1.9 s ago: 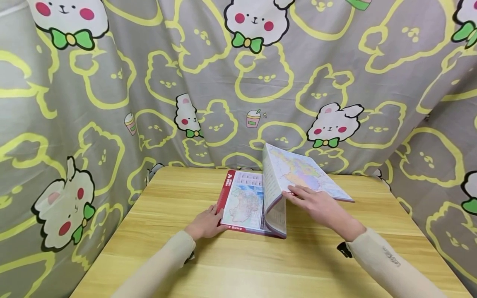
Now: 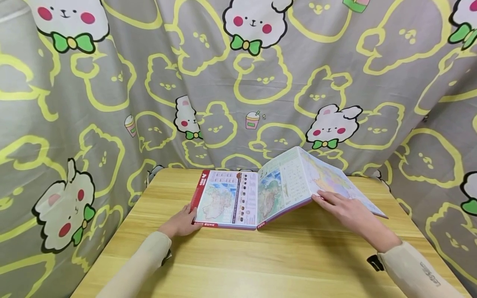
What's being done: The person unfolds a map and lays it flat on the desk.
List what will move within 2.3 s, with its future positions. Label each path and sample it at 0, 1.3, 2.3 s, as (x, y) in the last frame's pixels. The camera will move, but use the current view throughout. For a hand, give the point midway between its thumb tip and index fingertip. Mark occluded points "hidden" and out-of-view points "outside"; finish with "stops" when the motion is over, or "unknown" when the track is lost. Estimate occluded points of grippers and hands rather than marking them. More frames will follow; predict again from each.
foldable colorful map: (280, 189) (281, 197) (282, 200)
right hand: (324, 203) (328, 223) (326, 233)

